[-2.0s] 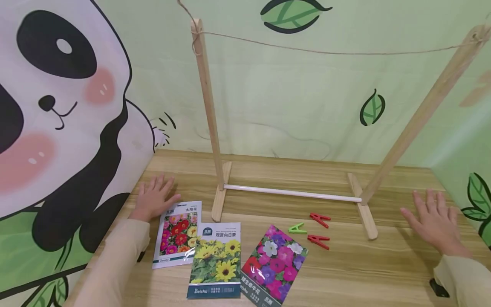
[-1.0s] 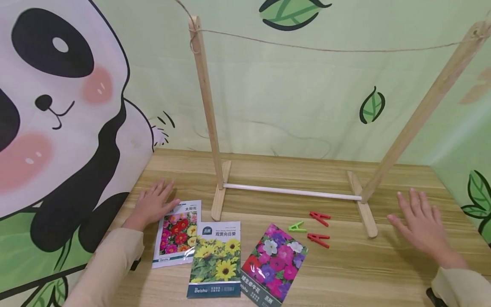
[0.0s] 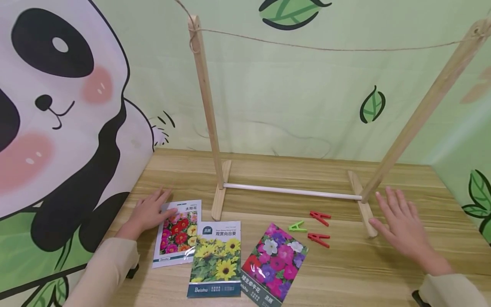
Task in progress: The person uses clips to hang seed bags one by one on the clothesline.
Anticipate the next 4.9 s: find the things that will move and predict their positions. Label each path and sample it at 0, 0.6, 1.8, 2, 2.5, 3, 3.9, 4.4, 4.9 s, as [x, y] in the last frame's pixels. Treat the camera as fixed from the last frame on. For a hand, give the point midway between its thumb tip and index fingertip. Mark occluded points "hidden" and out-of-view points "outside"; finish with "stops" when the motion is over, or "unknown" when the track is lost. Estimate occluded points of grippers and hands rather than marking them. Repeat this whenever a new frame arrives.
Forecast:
right hand: [361, 201] [348, 203] [320, 210] [317, 212] [309, 214] [303, 215] [295, 218] stops

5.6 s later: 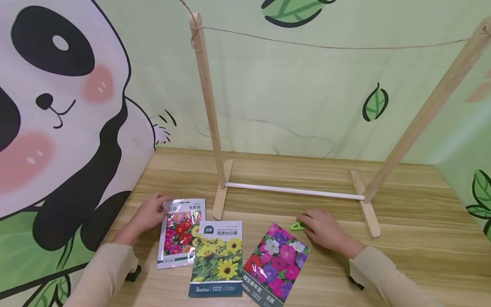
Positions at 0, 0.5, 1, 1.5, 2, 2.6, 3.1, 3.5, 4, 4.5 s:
white seed packet with red flowers: [182, 233] [182, 231] [183, 231] [183, 229] [183, 228] [184, 226] [185, 223] [185, 222] [187, 218] [190, 212]
green plastic clip: [299, 226] [300, 225] [300, 222] [302, 218] [303, 212] [303, 206] [303, 199] [304, 196] [303, 188] [303, 182]
left hand: [175, 200] [173, 198] [174, 197] [174, 194] [174, 193] [176, 190] [176, 187] [176, 186] [177, 183] [180, 179]
right hand: [293, 219] [293, 218] [294, 216] [298, 210] [299, 205] [298, 201] [299, 196] [299, 192] [299, 184] [299, 179]

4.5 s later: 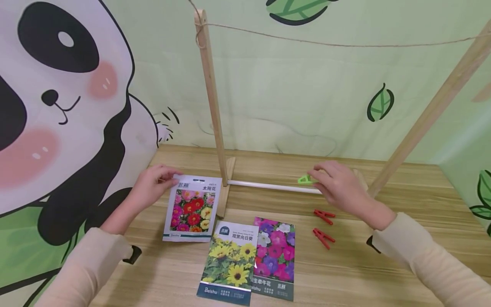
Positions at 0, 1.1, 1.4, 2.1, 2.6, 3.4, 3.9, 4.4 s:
white seed packet with red flowers: [193, 209] [202, 192] [207, 188] [218, 182] [224, 175] [232, 161] [233, 151] [235, 142]
green plastic clip: [306, 180] [304, 165] [303, 160] [299, 155] [297, 149] [297, 136] [298, 128] [296, 121]
left hand: [183, 176] [191, 166] [195, 163] [202, 155] [207, 148] [212, 134] [212, 124] [213, 114]
right hand: [302, 177] [300, 163] [299, 160] [296, 154] [293, 148] [294, 137] [295, 129] [294, 121]

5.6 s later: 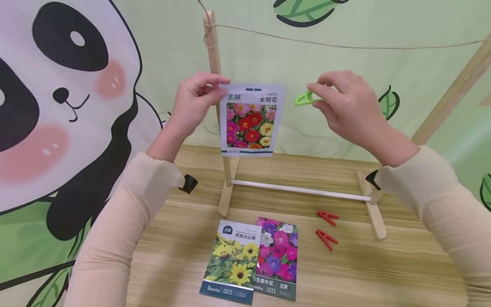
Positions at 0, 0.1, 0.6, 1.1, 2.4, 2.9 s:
green plastic clip: [305, 99] [306, 100] [304, 98] [302, 89] [297, 80] [292, 74]
right hand: [303, 99] [304, 100] [303, 99] [302, 91] [297, 82] [290, 74]

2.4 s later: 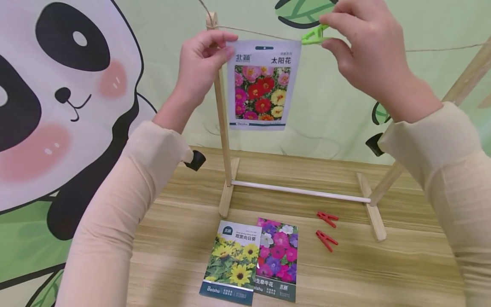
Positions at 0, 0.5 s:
right hand: [313, 39] [306, 30]

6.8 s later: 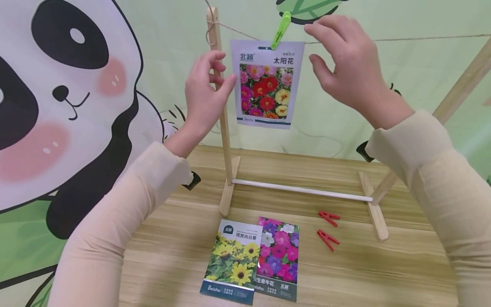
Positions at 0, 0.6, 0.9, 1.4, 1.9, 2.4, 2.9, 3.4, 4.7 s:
left hand: [229, 72] [228, 83] [227, 88] [227, 99] [228, 119] [225, 135] [221, 145] [220, 155] [220, 178]
right hand: [301, 48] [303, 69] [305, 79] [305, 102] [307, 119] [309, 136] [308, 150] [310, 165] [309, 193]

